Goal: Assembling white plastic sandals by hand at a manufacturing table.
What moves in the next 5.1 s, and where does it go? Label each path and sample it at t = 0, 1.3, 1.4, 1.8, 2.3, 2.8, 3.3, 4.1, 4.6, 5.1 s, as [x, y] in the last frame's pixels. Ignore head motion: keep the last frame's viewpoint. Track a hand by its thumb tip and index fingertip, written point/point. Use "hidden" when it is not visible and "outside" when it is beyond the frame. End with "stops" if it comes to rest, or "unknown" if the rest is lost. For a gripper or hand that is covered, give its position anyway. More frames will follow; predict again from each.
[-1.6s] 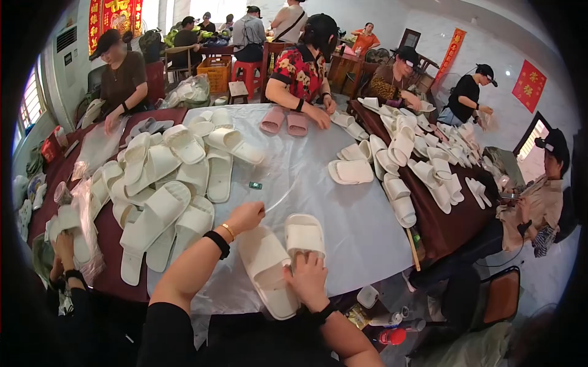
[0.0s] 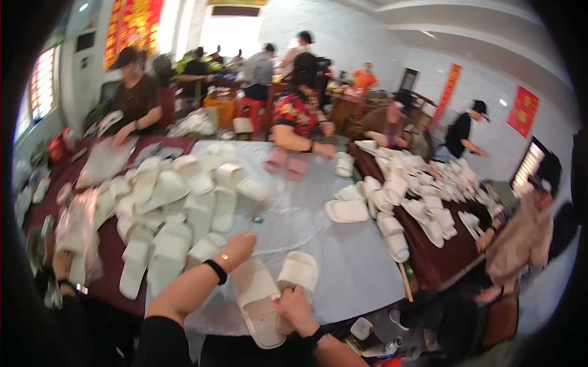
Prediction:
thin clear plastic tag fasteners: [274, 250] hidden hidden hidden hidden hidden hidden hidden [293, 238] [290, 233]
left hand: [250, 244]/[251, 246] [254, 248]/[254, 250] [254, 248]/[254, 250] [263, 250]/[263, 251] [272, 252]/[270, 253] [261, 252]/[260, 253] [261, 257]/[257, 253] [278, 249]/[275, 246] [272, 244]/[272, 243] [269, 239]/[267, 234]
right hand: [274, 305]/[285, 296] [283, 273]/[286, 268] [283, 272]/[286, 267] [281, 253]/[283, 245] [278, 253]/[278, 251] [279, 254]/[279, 252] [284, 252]/[284, 252] [296, 244]/[294, 245] [314, 263]/[311, 263] [372, 288]/[371, 287]

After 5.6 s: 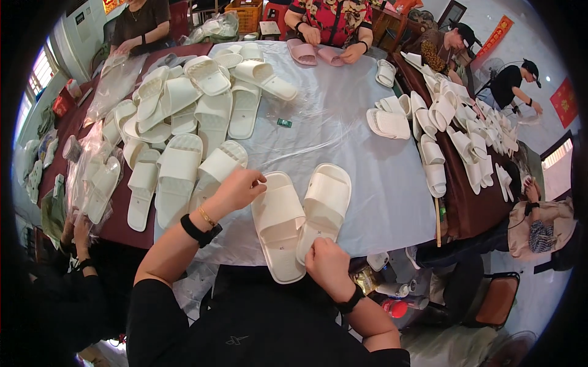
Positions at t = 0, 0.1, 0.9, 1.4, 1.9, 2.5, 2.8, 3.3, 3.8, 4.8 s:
white slide sandal: [324, 211] [325, 209] [325, 213] [326, 215] [325, 217] [329, 221] [323, 235] stops
left hand: [265, 188]/[263, 183] [265, 188]/[260, 187] [265, 162]/[264, 164] [312, 170]/[308, 169] [329, 174]/[325, 172] [336, 178]/[334, 178] [336, 181]/[332, 180] [322, 193]/[320, 192] [322, 193]/[321, 192] [317, 183]/[321, 179]
right hand: [312, 249]/[316, 249] [303, 240]/[307, 241] [323, 234]/[325, 233] [298, 255]/[299, 253] [321, 222]/[322, 214] [319, 226]/[319, 221] [344, 189]/[344, 180] [325, 188]/[320, 183] [324, 192]/[321, 186] [328, 187]/[327, 184]

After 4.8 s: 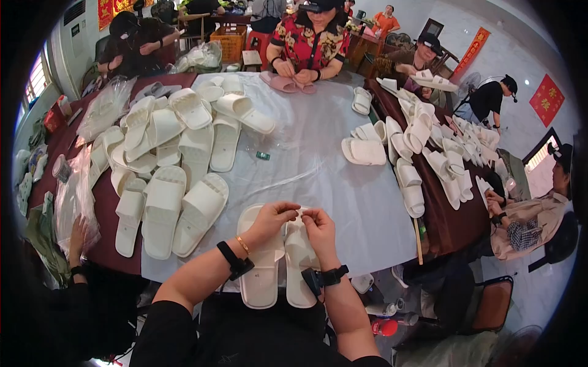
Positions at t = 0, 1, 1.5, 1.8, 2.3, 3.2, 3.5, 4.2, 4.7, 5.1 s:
left hand: [294, 214]/[298, 210] [297, 215]/[300, 212] [295, 218]/[298, 212] [295, 219]/[298, 216] stops

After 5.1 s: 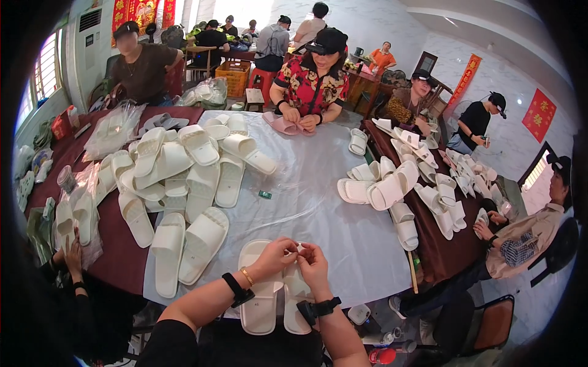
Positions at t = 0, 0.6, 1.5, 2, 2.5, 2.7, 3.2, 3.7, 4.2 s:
white slide sandal: [258, 290] [258, 290] [241, 266] [131, 162] [151, 216] stops
white slide sandal: [298, 292] [298, 292] [279, 281] [171, 158] [213, 209] stops
white slide sandal: [403, 226] [403, 226] [403, 226] [403, 226] [411, 224] [412, 223] [291, 269] [280, 268] [280, 292]
white slide sandal: hidden hidden hidden hidden hidden hidden [396, 216] [387, 227] [364, 245]
left hand: [297, 254]/[296, 252] [288, 246]/[285, 240] [270, 262]/[260, 266] [162, 158]/[156, 146] [168, 184]/[165, 169] [187, 201]/[187, 186] [285, 284]/[279, 260] [271, 290]/[266, 264] [251, 273]/[263, 266]
right hand: [299, 256]/[302, 245] [312, 252]/[315, 243] [339, 264]/[339, 260] [346, 255]/[346, 251] [420, 247]/[421, 247] [407, 241]/[408, 240] [303, 299]/[299, 292] [381, 234]/[385, 229] [362, 262]/[366, 258]

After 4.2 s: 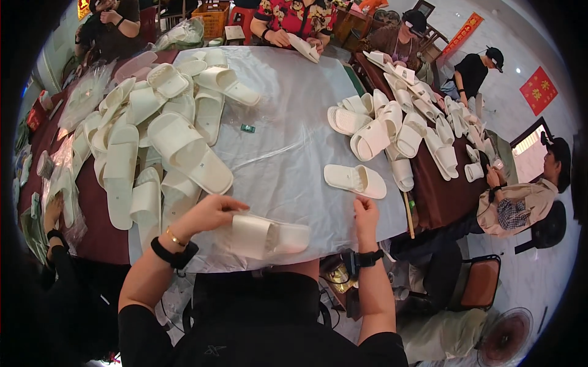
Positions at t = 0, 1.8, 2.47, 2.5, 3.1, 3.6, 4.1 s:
white slide sandal: [120, 174] [120, 174] [120, 174] [120, 174] [120, 174] [103, 178] [88, 173]
white slide sandal: [189, 152] [189, 152] [168, 146] [168, 144] [154, 138] [157, 149] [129, 136]
white slide sandal: [268, 237] [285, 226] [342, 208] [352, 209] [370, 206] stops
white slide sandal: [356, 181] [318, 202] [372, 192] [380, 193] [391, 193] stops
white textured slide sandal: [179, 199] [179, 199] [179, 199] [179, 199] [175, 210] [167, 216] hidden
white textured slide sandal: [147, 209] [147, 209] [147, 209] [147, 209] [140, 224] [133, 214] [102, 208]
left hand: [234, 219]/[246, 209] [196, 190]/[200, 173] [179, 182]/[183, 170] [175, 180]/[179, 168] [179, 189]/[164, 162] [194, 215]/[182, 178] [150, 199]/[150, 163]
right hand: [353, 199]/[357, 196] [292, 212]/[298, 211] [351, 195]/[355, 193] [360, 195]/[365, 193] [371, 164]/[380, 158] [358, 145]/[381, 146] [364, 145]/[364, 145]

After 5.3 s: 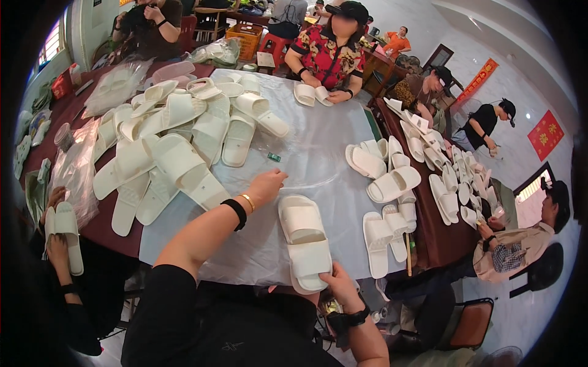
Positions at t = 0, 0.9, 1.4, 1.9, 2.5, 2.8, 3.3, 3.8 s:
white slide sandal: [309, 259] [322, 256] [322, 256] [322, 256] [294, 251] [300, 232] [246, 251] [259, 263]
white slide sandal: [301, 227] [317, 223] [317, 223] [317, 223] [300, 218] [336, 211] [353, 234] [299, 247]
left hand: [278, 185]/[280, 180] [249, 232]/[252, 212] [257, 235]/[263, 216] [267, 237]/[272, 217] [284, 268]/[276, 252] [284, 260]/[279, 231] [240, 212]/[241, 207] [291, 234]/[286, 212]
right hand: [324, 273]/[327, 260] [439, 354]/[400, 209] [458, 332]/[435, 281] [465, 272]/[465, 241] [311, 229]/[317, 216] [335, 227]/[342, 220] [364, 237]/[373, 229] [335, 271]/[339, 260]

